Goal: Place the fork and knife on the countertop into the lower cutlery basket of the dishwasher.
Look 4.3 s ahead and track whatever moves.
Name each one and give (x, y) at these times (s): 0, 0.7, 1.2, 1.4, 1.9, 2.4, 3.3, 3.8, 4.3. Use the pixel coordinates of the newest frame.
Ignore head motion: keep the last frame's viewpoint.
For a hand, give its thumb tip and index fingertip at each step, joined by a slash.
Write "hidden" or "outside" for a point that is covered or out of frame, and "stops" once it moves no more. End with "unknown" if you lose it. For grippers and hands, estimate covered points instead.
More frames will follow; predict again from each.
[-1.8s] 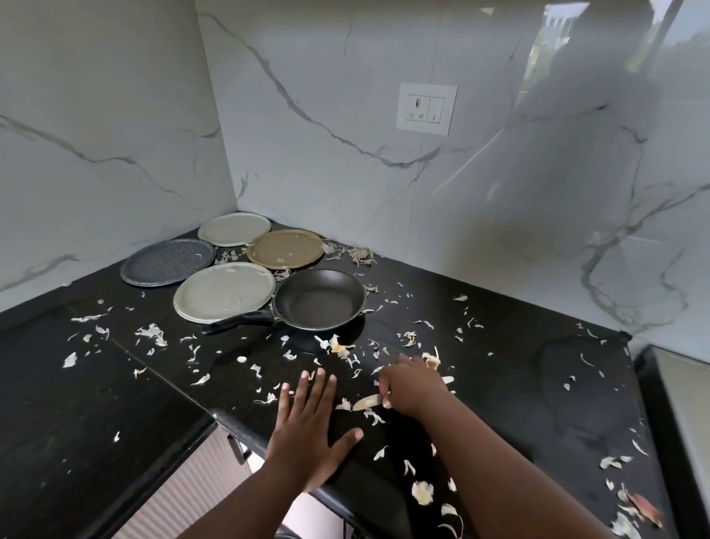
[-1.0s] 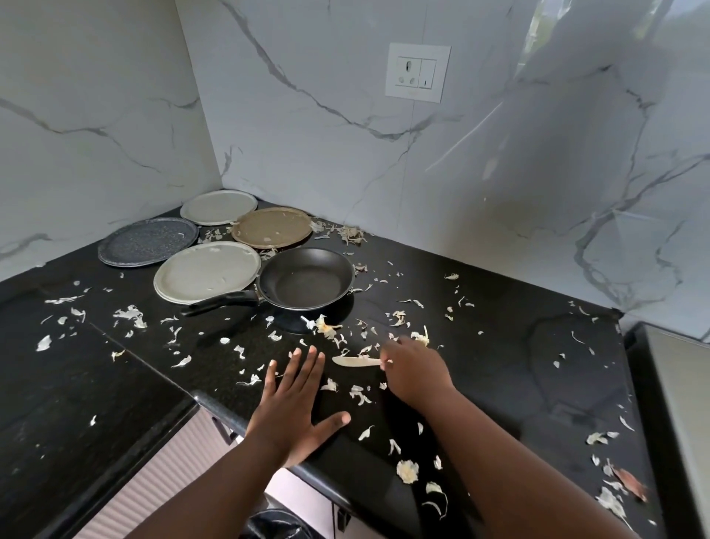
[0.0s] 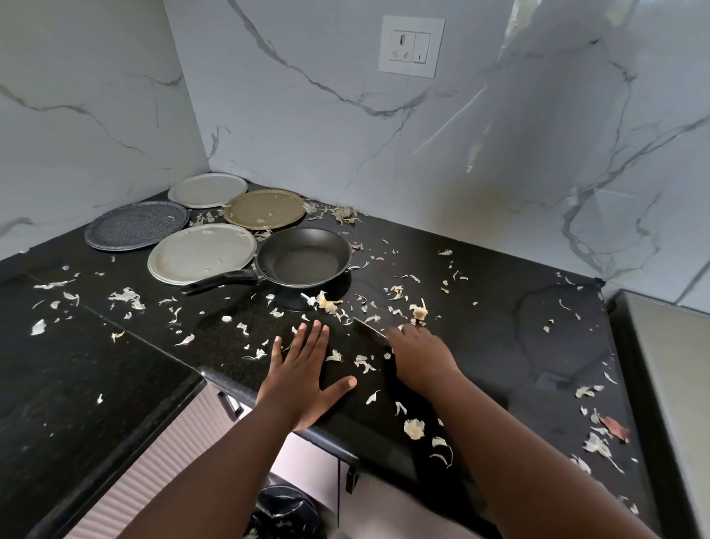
fork and knife: (378, 333) (509, 529) outside hidden outside outside outside outside outside
left hand: (351, 376)/(323, 322) outside/(375, 460) outside outside outside outside outside outside outside
right hand: (401, 351)/(393, 337) outside outside unknown

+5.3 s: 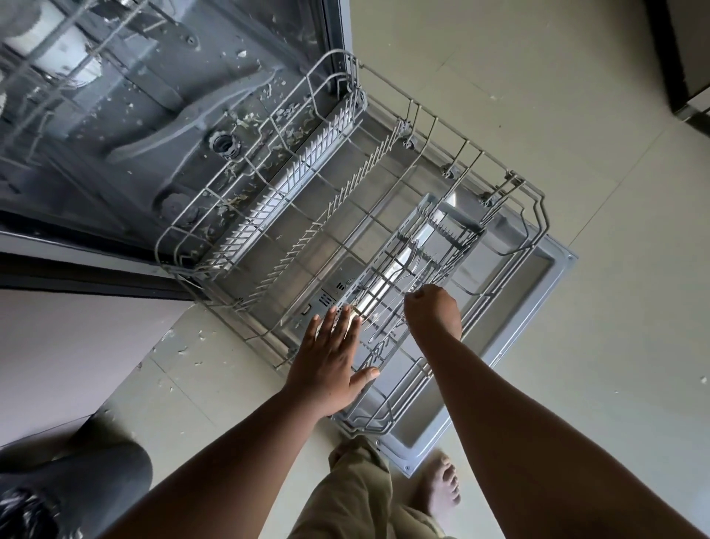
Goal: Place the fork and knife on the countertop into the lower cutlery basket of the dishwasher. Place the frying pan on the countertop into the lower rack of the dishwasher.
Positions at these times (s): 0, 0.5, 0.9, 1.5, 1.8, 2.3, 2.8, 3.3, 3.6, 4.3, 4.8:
left hand: (378, 363)/(356, 307) (300, 437)/(266, 391) outside unknown
right hand: (416, 298)/(412, 304) (337, 397)/(336, 321) outside unknown

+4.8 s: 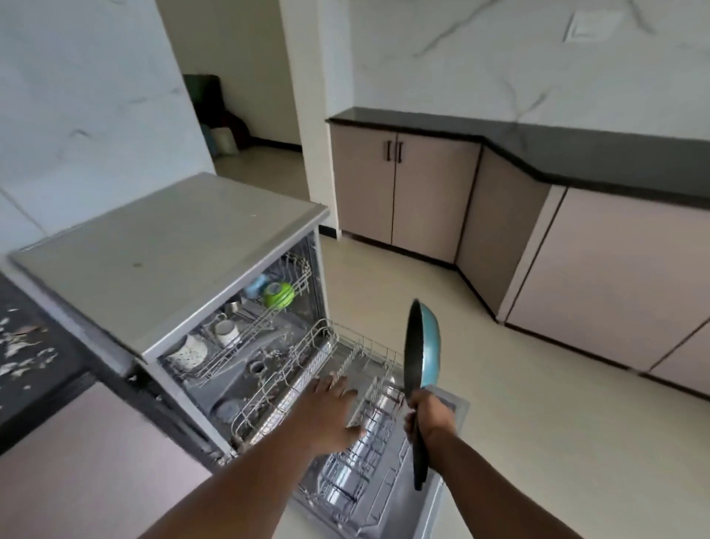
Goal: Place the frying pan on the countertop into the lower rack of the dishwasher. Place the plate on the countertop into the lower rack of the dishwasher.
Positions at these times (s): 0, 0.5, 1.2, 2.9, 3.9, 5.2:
teal and black frying pan: (422, 351) (429, 385) (410, 371) (415, 401) hidden hidden
left hand: (365, 425)/(357, 381) (369, 426)/(364, 392) (371, 434)/(367, 411) (360, 462)/(356, 438) (72, 500)/outside unknown
right hand: (411, 404)/(407, 409) (415, 417)/(407, 427) (394, 398)/(397, 406) (386, 440)/(404, 440) (111, 488)/(87, 417) outside

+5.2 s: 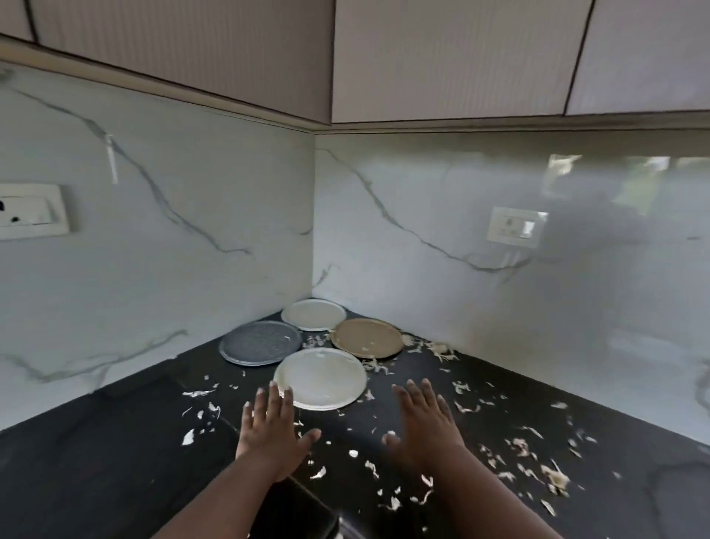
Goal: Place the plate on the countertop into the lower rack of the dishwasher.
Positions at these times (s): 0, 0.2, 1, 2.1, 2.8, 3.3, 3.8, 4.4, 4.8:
white plate: (321, 378) (321, 378) (324, 376) (328, 297) (375, 387) outside hidden hidden hidden
tan speckled plate: (367, 338) (367, 338) (369, 331) (389, 294) (555, 393) outside hidden hidden hidden
left hand: (318, 424)/(284, 382) (322, 396)/(292, 358) (296, 369)/(270, 369) (305, 300)/(309, 286) (338, 363)/(334, 374) (493, 523)/(499, 538) unknown
right hand: (384, 429)/(398, 375) (385, 382)/(393, 343) (393, 349)/(397, 359) (416, 307)/(414, 293) (602, 447)/(598, 427) unknown

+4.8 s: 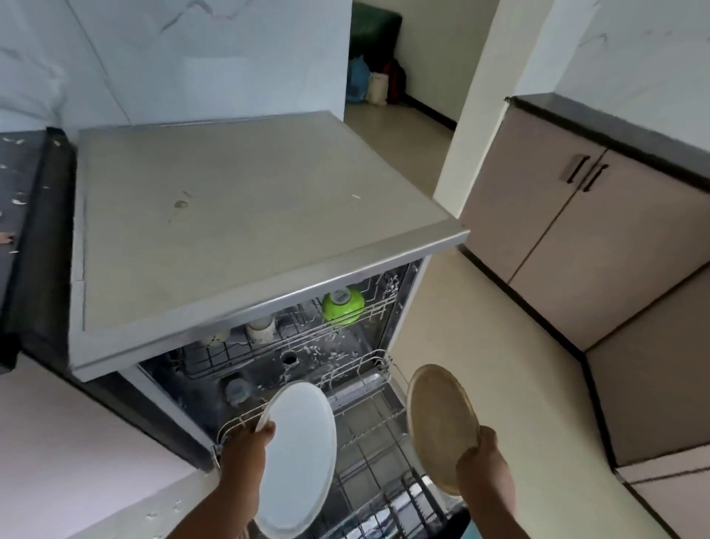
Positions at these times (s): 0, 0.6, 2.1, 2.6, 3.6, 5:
white plate: (295, 459) (363, 446) (409, 391) (392, 384) (420, 428) hidden
tan speckled plate: (443, 428) (428, 381) (408, 384) (408, 384) (408, 384) hidden
left hand: (271, 424)/(270, 430) (325, 436)/(324, 441) (335, 457)/(320, 429) (303, 490)/(298, 466) (316, 516)/(270, 460) unknown
right hand: (476, 458)/(474, 433) (448, 399)/(444, 387) (422, 393)/(427, 392) (408, 389)/(412, 379) (338, 503)/(336, 431) unknown

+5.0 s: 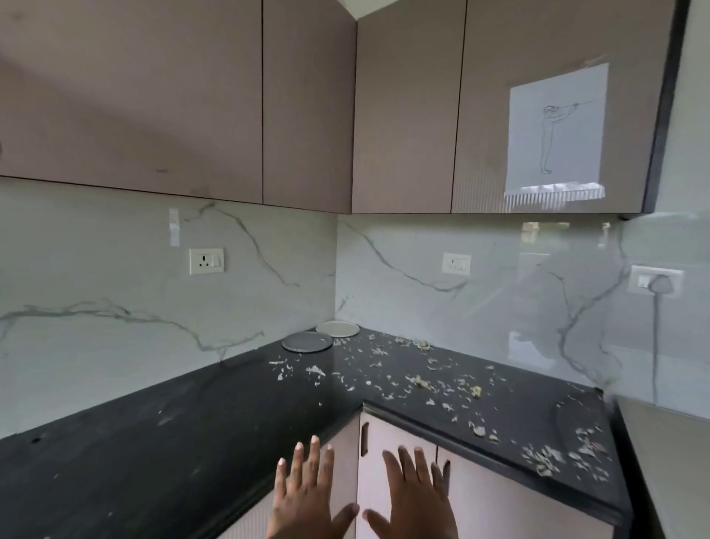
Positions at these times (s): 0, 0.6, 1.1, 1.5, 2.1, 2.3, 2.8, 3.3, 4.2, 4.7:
gray speckled plate: (306, 342) (306, 342) (306, 342) (306, 342) (308, 346) (308, 343) (306, 323) (355, 315) (573, 427) outside
white plate: (337, 329) (337, 329) (337, 329) (337, 329) (339, 327) (339, 329) (343, 314) (386, 297) outside outside
left hand: (367, 495)/(331, 466) (337, 377)/(307, 355) (327, 340)/(310, 328) (310, 334)/(295, 332) (294, 346)/(281, 351) (292, 341)/(290, 346) (292, 314)/(291, 318) (343, 308)/(346, 306) (533, 382)/(539, 392) outside
right hand: (355, 527)/(385, 484) (360, 384)/(374, 371) (345, 341)/(354, 324) (342, 337)/(348, 328) (350, 330)/(355, 335) (351, 331)/(353, 335) (354, 309)/(356, 308) (401, 303)/(392, 293) outside outside

